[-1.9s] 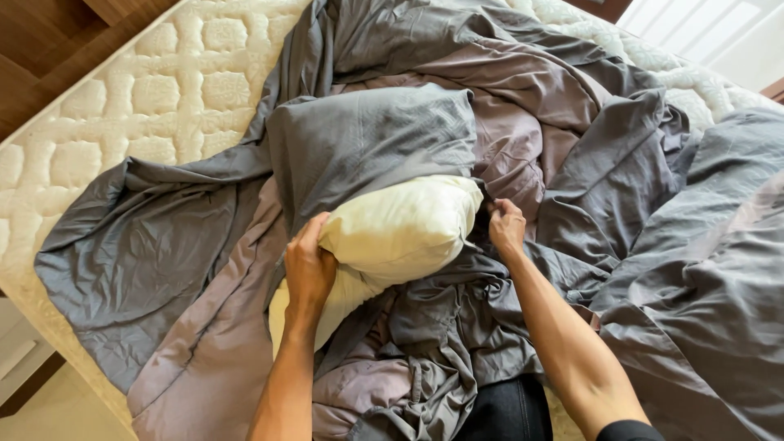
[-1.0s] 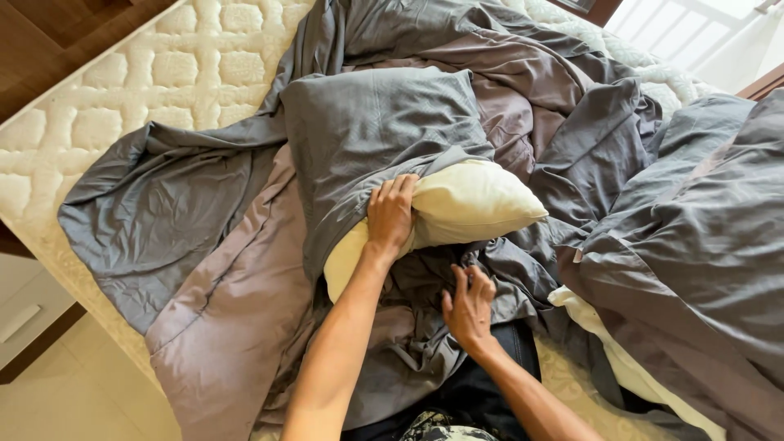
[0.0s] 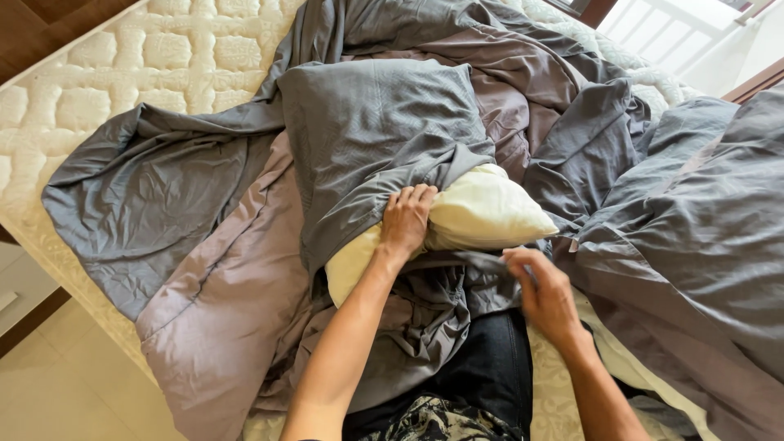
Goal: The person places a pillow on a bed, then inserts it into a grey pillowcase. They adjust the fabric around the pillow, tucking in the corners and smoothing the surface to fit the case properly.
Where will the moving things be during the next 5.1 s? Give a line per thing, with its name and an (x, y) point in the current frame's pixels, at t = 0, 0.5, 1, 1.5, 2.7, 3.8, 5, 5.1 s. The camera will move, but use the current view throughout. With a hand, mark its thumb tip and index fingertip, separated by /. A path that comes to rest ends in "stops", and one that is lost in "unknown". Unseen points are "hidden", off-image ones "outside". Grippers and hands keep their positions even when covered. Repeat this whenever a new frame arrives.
cream pillow: (459, 214) (431, 218) (422, 237) (405, 223) (394, 301) (361, 261) (380, 224) (385, 220)
grey pillowcase: (380, 137) (384, 144) (380, 152) (383, 149) (393, 174) (397, 154) (387, 138) (391, 137)
left hand: (423, 203)/(431, 187) (483, 265)/(474, 234) (450, 297)/(443, 297) (396, 247)/(395, 255) (489, 241)/(488, 242) (430, 247)/(433, 239) (397, 270)/(396, 271) (389, 264)/(383, 266)
right hand: (515, 269)/(511, 262) (515, 214)/(513, 212) (538, 186)/(535, 188) (528, 179)/(529, 179) (539, 253)/(531, 252) (466, 241)/(468, 205) (465, 203)/(450, 175) (473, 207)/(459, 179)

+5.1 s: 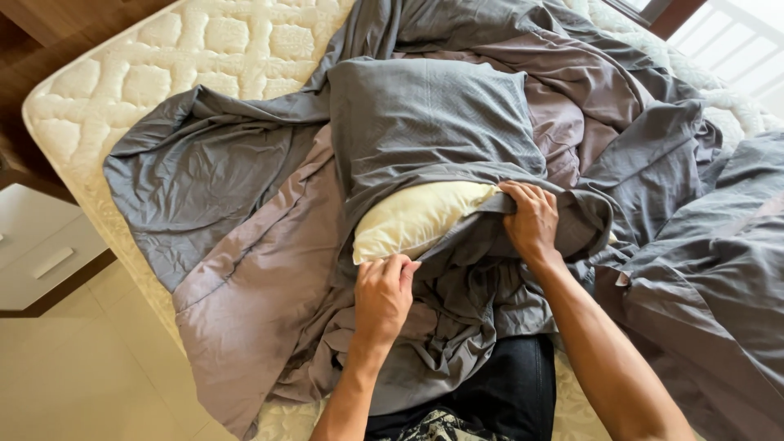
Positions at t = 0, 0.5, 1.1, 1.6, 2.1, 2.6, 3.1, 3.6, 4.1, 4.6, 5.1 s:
cream pillow: (416, 217) (424, 217) (424, 214) (414, 270) (429, 314) (479, 315) (483, 306) (468, 321) (457, 326) (456, 347) (440, 340)
grey pillowcase: (435, 132) (436, 133) (436, 136) (440, 158) (442, 181) (444, 189) (449, 184) (441, 195) (439, 194) (435, 209) (431, 200)
left hand: (418, 264)/(410, 265) (423, 301)/(407, 271) (367, 252)/(366, 253) (374, 276)/(370, 268) (393, 295)/(388, 288) (377, 291)/(372, 291) (364, 274)/(360, 276) (344, 312)/(340, 309) (420, 296)/(417, 288) (403, 303)/(392, 295) (382, 215)/(352, 196)
right hand: (510, 214)/(500, 184) (513, 207)/(511, 186) (514, 230)/(500, 190) (434, 257)/(428, 245) (453, 315)/(447, 311) (478, 354)/(480, 324) (519, 340)/(516, 324) (598, 347)/(593, 342) (554, 264)/(562, 275) (551, 292)/(564, 301) (461, 193)/(498, 166)

